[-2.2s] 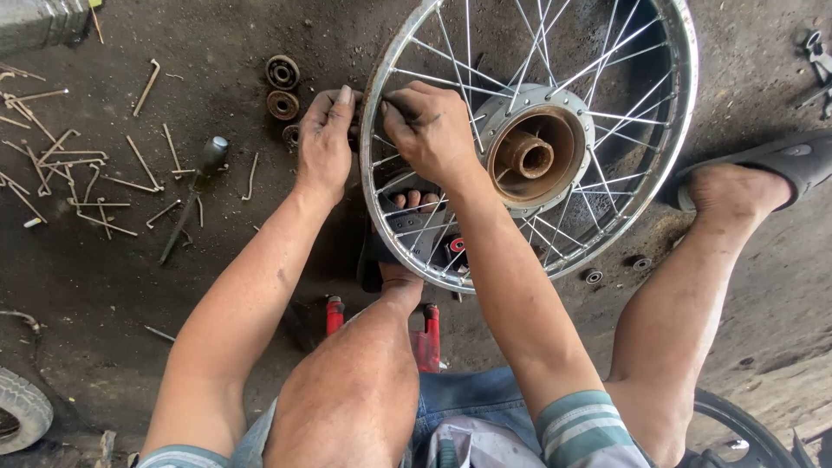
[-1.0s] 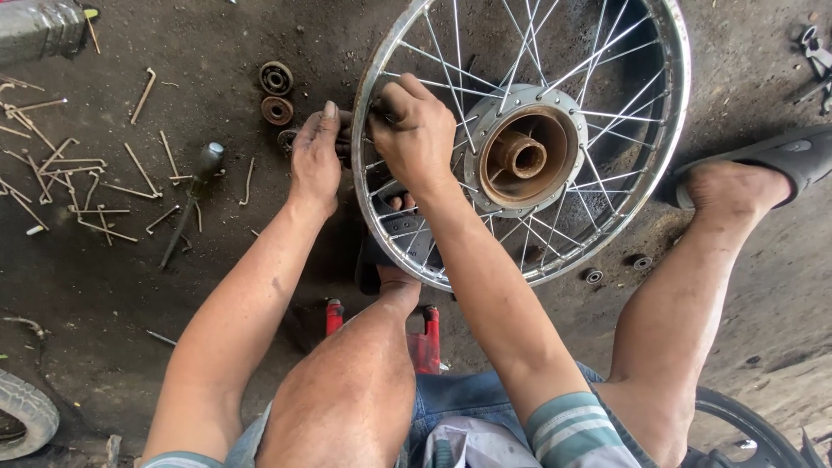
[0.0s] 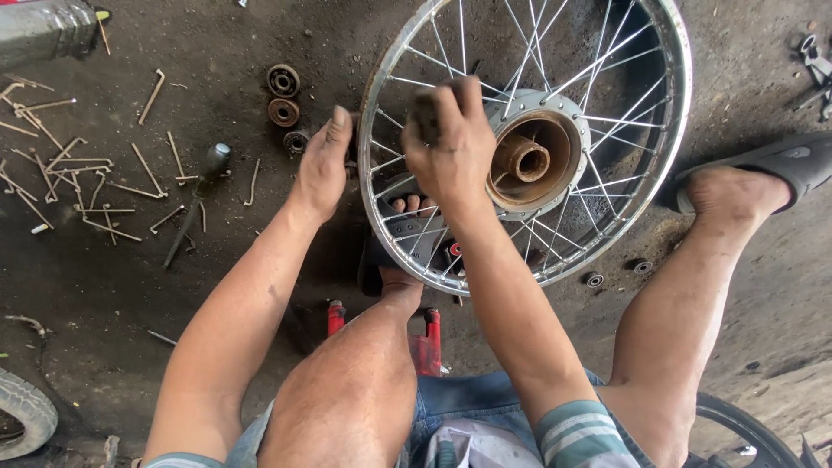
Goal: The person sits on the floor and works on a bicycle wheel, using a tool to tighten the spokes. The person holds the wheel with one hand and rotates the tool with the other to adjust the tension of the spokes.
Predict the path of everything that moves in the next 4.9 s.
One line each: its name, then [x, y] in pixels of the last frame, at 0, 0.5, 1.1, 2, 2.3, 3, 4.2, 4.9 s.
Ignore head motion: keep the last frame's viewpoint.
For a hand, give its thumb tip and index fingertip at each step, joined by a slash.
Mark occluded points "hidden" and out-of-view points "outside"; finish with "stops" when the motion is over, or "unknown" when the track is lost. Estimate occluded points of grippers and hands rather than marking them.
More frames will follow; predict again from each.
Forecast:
spoked metal wheel: [525, 143] [526, 162] stops
left hand: [337, 115]/[375, 125] [349, 153]/[350, 155] [347, 138]/[353, 132] [357, 149]/[365, 151] [356, 149]/[367, 152] [352, 126]/[355, 121] [350, 121]/[387, 120] [355, 122]/[383, 116]
right hand: [414, 118]/[423, 95] [391, 149]/[400, 143] [386, 134]/[399, 129] [391, 143]/[390, 121] [385, 137]/[387, 130] [413, 126]/[420, 103] [396, 112]/[397, 105] [404, 109]/[412, 115]

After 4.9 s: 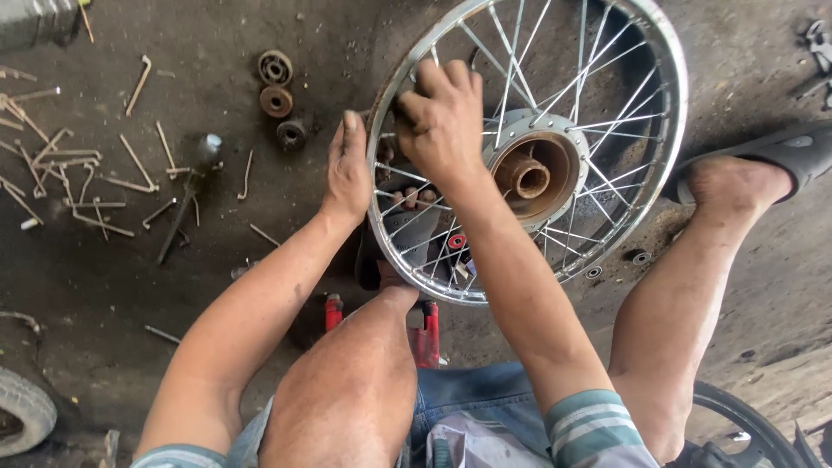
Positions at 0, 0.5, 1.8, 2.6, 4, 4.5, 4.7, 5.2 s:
spoked metal wheel: [528, 156] [527, 158] [513, 140] [511, 135] [512, 138] [514, 135] [513, 138] [508, 141]
left hand: [351, 120]/[379, 113] [347, 125]/[377, 115] [330, 165]/[332, 159] [338, 160]/[341, 174] [326, 125]/[337, 137] [331, 128]/[338, 139] [332, 130]/[342, 143] [340, 111]/[341, 109]
right hand: [401, 106]/[409, 112] [405, 119]/[414, 104] [365, 180]/[373, 176] [363, 182]/[371, 176] [361, 147]/[371, 140] [364, 158]/[368, 132] [359, 155]/[368, 147] [374, 114]/[368, 106]

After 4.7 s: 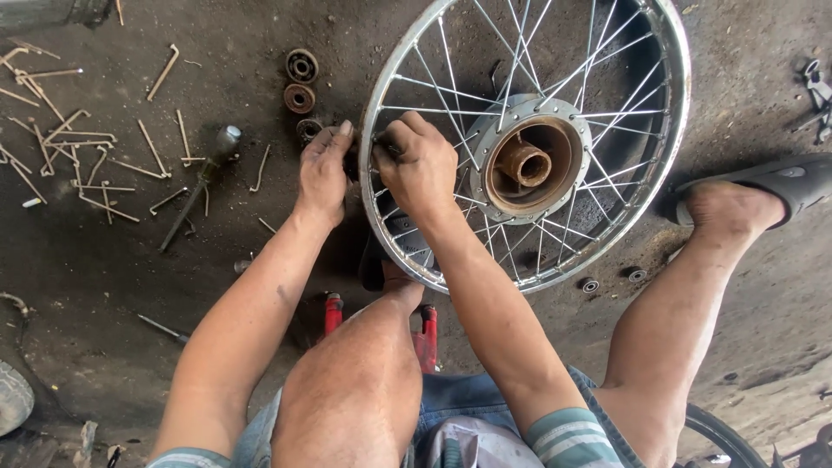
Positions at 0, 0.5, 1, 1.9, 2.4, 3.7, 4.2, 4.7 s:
left hand: [350, 125]/[357, 139] [362, 106]/[362, 104] [357, 110]/[362, 111] [328, 111]/[359, 100] [312, 109]/[357, 99] [316, 108]/[362, 108] [321, 110]/[364, 108] [350, 152]/[379, 149]
right hand: [376, 150]/[386, 143] [396, 111]/[391, 102] [394, 121]/[404, 119] [394, 122]/[400, 97] [395, 119]/[398, 94] [383, 106]/[383, 95] [389, 107]/[390, 91] [413, 133]/[421, 113]

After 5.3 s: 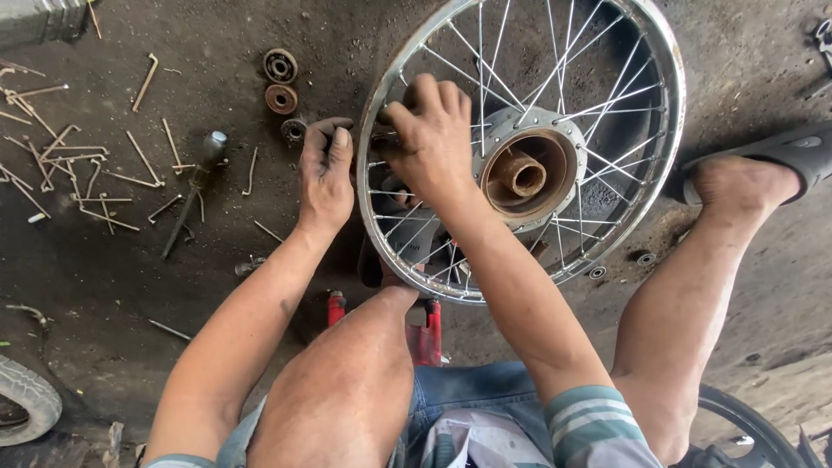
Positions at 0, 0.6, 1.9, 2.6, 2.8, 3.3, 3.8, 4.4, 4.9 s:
left hand: [344, 136]/[350, 127] [323, 135]/[345, 137] [347, 127]/[364, 146] [343, 187]/[390, 171] [355, 174]/[363, 174] [370, 169]/[369, 164] [375, 173]/[373, 162] [360, 159]/[368, 171] [358, 154]/[368, 172]
right hand: [396, 148]/[395, 119] [380, 147]/[388, 134] [382, 144]/[394, 135] [390, 176]/[392, 153] [386, 177]/[384, 168] [383, 179]/[390, 173] stops

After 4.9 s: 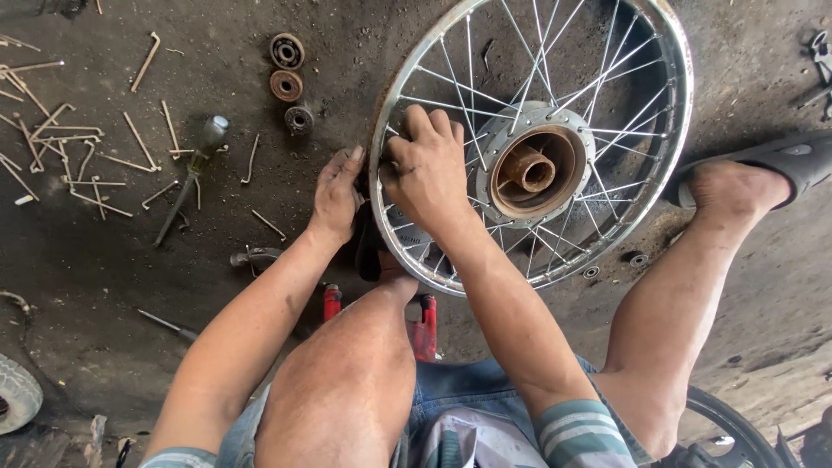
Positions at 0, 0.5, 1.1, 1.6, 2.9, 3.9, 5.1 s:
spoked metal wheel: [533, 149] [531, 146] [532, 143] [533, 148] [533, 146] [534, 147] [511, 151]
left hand: [361, 144]/[370, 163] [359, 148]/[365, 167] [358, 146]/[363, 162] [361, 149]/[367, 166] [342, 104]/[358, 123] [346, 110]/[357, 126] [369, 73]/[375, 60]
right hand: [383, 169]/[394, 162] [381, 163]/[391, 160] [388, 172]/[400, 146] [385, 166]/[391, 160] [384, 140]/[391, 134] [388, 146]/[402, 133] [404, 85]/[419, 77]

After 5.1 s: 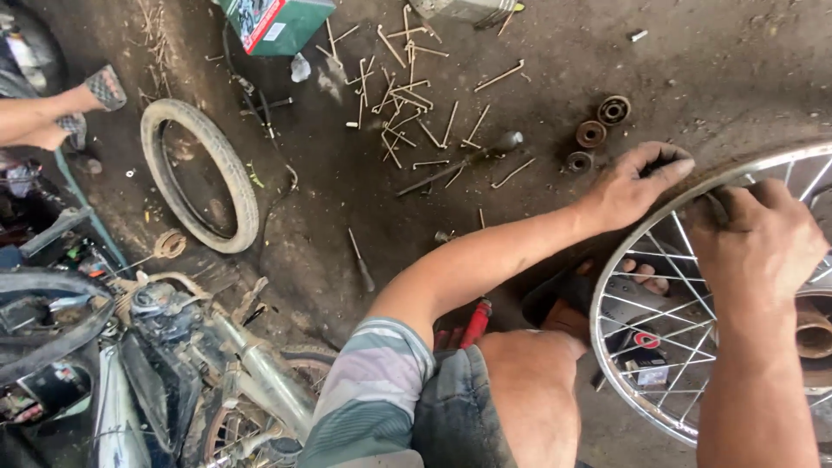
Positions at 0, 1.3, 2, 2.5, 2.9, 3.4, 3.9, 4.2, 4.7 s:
spoked metal wheel: [780, 312] [802, 334] [805, 328] [794, 328] [803, 359] [806, 369] [800, 363] stops
left hand: [681, 171]/[685, 165] [647, 186]/[653, 194] [642, 187]/[660, 208] [637, 198]/[632, 206] [625, 256]/[625, 281] [655, 243]/[669, 240] [639, 250]/[638, 228] [631, 252]/[636, 235] [632, 248]/[641, 241]
right hand: [699, 197]/[721, 199] [685, 217]/[697, 234] [679, 218]/[708, 210] [715, 243]/[752, 221] [682, 259]/[687, 254] [675, 261]/[701, 248] [671, 259]/[695, 240] [673, 251]/[699, 244] [669, 252]/[689, 236]

